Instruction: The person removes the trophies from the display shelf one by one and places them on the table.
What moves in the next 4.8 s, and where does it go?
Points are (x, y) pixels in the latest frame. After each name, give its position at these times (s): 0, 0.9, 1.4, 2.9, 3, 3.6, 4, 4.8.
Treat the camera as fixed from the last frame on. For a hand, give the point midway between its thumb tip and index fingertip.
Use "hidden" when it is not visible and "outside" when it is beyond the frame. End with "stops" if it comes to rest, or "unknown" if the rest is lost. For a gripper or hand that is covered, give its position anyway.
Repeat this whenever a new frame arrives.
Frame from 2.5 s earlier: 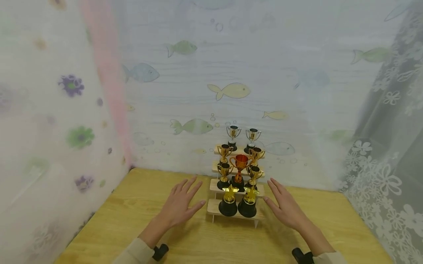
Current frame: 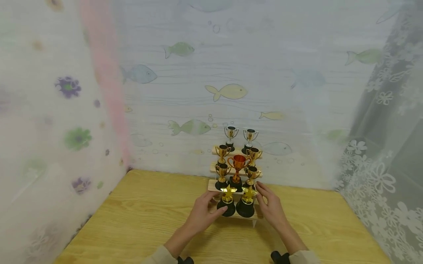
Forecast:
gold star trophy with black base: (227, 202) (226, 202) (227, 202) (220, 200) (218, 200) (207, 196) (201, 192) (194, 186)
left hand: (224, 200) (228, 200) (228, 200) (220, 199) (219, 199) (208, 194) (201, 190) (194, 185)

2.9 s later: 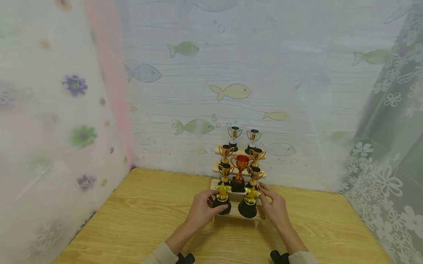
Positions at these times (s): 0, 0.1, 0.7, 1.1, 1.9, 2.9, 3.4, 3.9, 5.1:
gold star trophy with black base: (222, 200) (221, 200) (210, 196) (204, 191) (197, 185) (193, 184) stops
left hand: (223, 199) (221, 198) (210, 194) (203, 189) (197, 184) (192, 182) (190, 182) stops

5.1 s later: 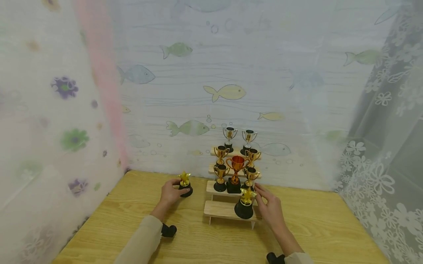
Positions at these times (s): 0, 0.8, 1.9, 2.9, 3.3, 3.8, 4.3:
left hand: (183, 185) (180, 189) (194, 198) (230, 202) (238, 204) (243, 204) (244, 205)

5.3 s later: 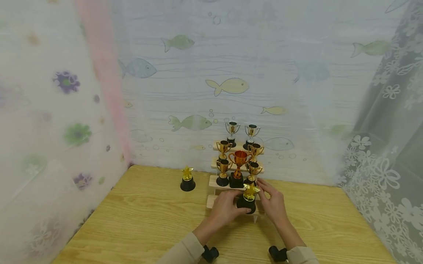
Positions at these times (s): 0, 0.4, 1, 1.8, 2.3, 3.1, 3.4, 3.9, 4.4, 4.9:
gold star trophy with black base: (248, 199) (246, 199) (240, 198) (233, 196) (225, 196) (211, 193) (204, 191) (194, 190) (185, 188) (177, 187)
left hand: (246, 201) (245, 200) (240, 198) (232, 198) (224, 198) (210, 195) (203, 194) (193, 193) (185, 191) (177, 190)

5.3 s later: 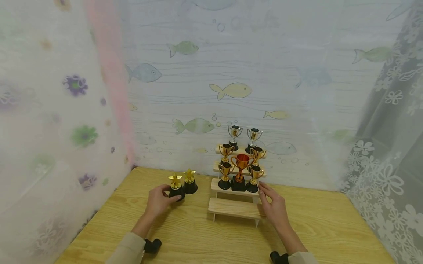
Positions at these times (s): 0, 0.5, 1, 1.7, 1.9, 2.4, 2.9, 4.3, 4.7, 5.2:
left hand: (175, 192) (171, 192) (171, 194) (169, 195) (168, 196) (173, 197) (185, 198) (215, 183) (220, 180) (224, 178)

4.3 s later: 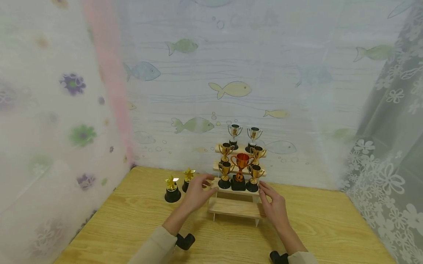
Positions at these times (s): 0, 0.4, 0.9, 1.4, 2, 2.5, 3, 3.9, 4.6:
small gold cup trophy: (225, 175) (225, 175) (224, 175) (224, 174) (225, 174) (225, 174) (221, 175) (207, 175) (201, 179)
left hand: (215, 182) (220, 180) (224, 178) (225, 178) (225, 179) (225, 179) (222, 178) (208, 179) (202, 184)

